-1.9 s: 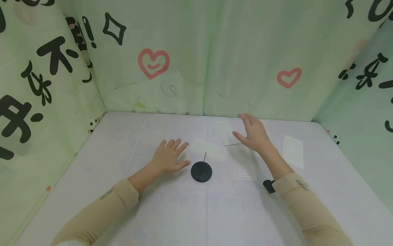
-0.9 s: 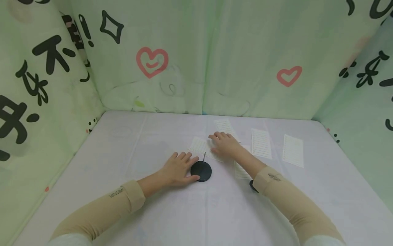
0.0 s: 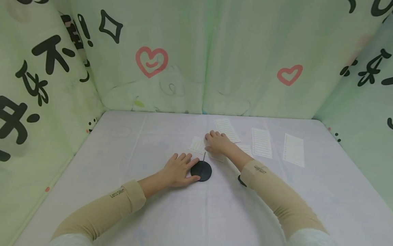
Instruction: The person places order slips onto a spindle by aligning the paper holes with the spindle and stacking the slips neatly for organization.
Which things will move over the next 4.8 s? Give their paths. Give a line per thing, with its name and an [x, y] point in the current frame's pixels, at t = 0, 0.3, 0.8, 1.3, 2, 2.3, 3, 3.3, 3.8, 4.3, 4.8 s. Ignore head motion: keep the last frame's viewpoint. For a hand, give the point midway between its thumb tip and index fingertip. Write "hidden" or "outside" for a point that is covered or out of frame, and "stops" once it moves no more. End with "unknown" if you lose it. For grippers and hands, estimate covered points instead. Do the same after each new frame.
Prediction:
white lined order slip: [205, 148] [205, 148] [205, 148] [205, 148] [205, 148] [206, 148] [210, 146] [219, 142] [227, 130] [226, 138] [222, 146]
left hand: [204, 168] [204, 167] [204, 167] [204, 167] [204, 168] [204, 168] [204, 168] [204, 167] [204, 167] [203, 159] [201, 127]
right hand: [211, 142] [210, 142] [210, 143] [211, 143] [210, 142] [211, 141] [216, 136] [226, 130] [237, 126] [234, 133] [231, 140]

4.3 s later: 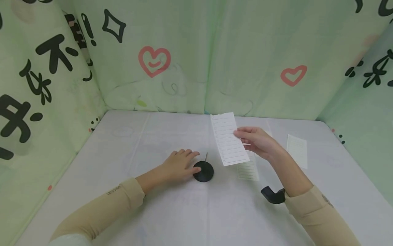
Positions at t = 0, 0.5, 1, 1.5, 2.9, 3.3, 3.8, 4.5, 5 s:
white lined order slip: [229, 139] [225, 147] [225, 154] [224, 157] [229, 166] [228, 167] [227, 167] [222, 177] [221, 181]
left hand: [205, 160] [203, 127] [209, 133] [209, 139] [211, 150] [211, 152] [211, 152] [207, 162] [206, 167]
right hand: [237, 133] [233, 140] [231, 146] [231, 149] [245, 170] [244, 170] [242, 171] [238, 181] [239, 185]

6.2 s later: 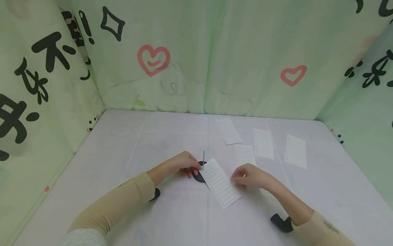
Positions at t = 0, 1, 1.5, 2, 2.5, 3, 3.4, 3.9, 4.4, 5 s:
white lined order slip: [245, 156] [245, 156] [245, 156] [245, 156] [245, 156] [247, 162] [246, 167] [246, 170] [246, 170] [247, 167]
right hand: [237, 180] [248, 149] [252, 147] [253, 147] [254, 148] [253, 149] [248, 151] [237, 158] [237, 158] [240, 155]

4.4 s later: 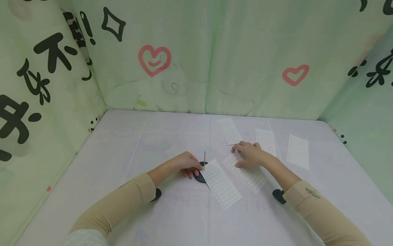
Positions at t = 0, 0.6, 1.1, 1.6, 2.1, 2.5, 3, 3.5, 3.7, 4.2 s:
white lined order slip: [245, 172] [247, 169] [247, 165] [240, 167] [229, 175] [226, 177] [225, 176] [225, 166] stops
left hand: [207, 170] [207, 170] [207, 169] [203, 143] [211, 150] [211, 155] [209, 155] [207, 150] [207, 150] [209, 154]
right hand: [238, 158] [241, 156] [244, 149] [235, 149] [224, 155] [222, 157] [221, 156] [236, 161] [242, 167] [246, 173]

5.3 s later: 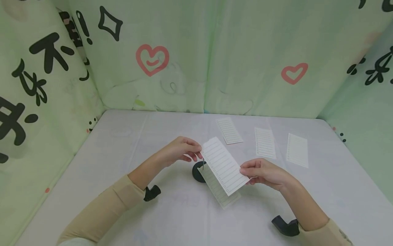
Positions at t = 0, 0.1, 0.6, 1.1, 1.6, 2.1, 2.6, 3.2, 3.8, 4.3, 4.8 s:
white lined order slip: [224, 166] [224, 166] [224, 169] [221, 180] [220, 184] stops
left hand: [208, 150] [208, 151] [207, 156] [206, 166] [206, 169] stops
right hand: [242, 172] [242, 172] [242, 174] [240, 185] [239, 189] [239, 191] [239, 191] [240, 157] [233, 126] [231, 119] [233, 119]

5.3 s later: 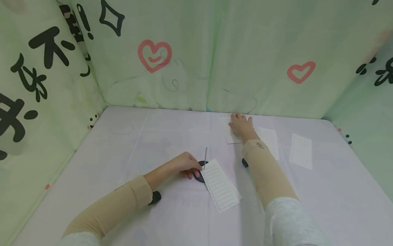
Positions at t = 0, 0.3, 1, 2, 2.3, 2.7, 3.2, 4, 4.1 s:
white lined order slip: [230, 131] [230, 131] [230, 131] [228, 134] [228, 132] [233, 132] [233, 138] [226, 155] [225, 157]
left hand: [207, 170] [207, 170] [207, 170] [207, 169] [207, 170] [207, 170] [207, 170] [203, 134] [204, 133]
right hand: [236, 119] [236, 119] [236, 120] [237, 124] [241, 124] [243, 124] [240, 125] [229, 137] [227, 139]

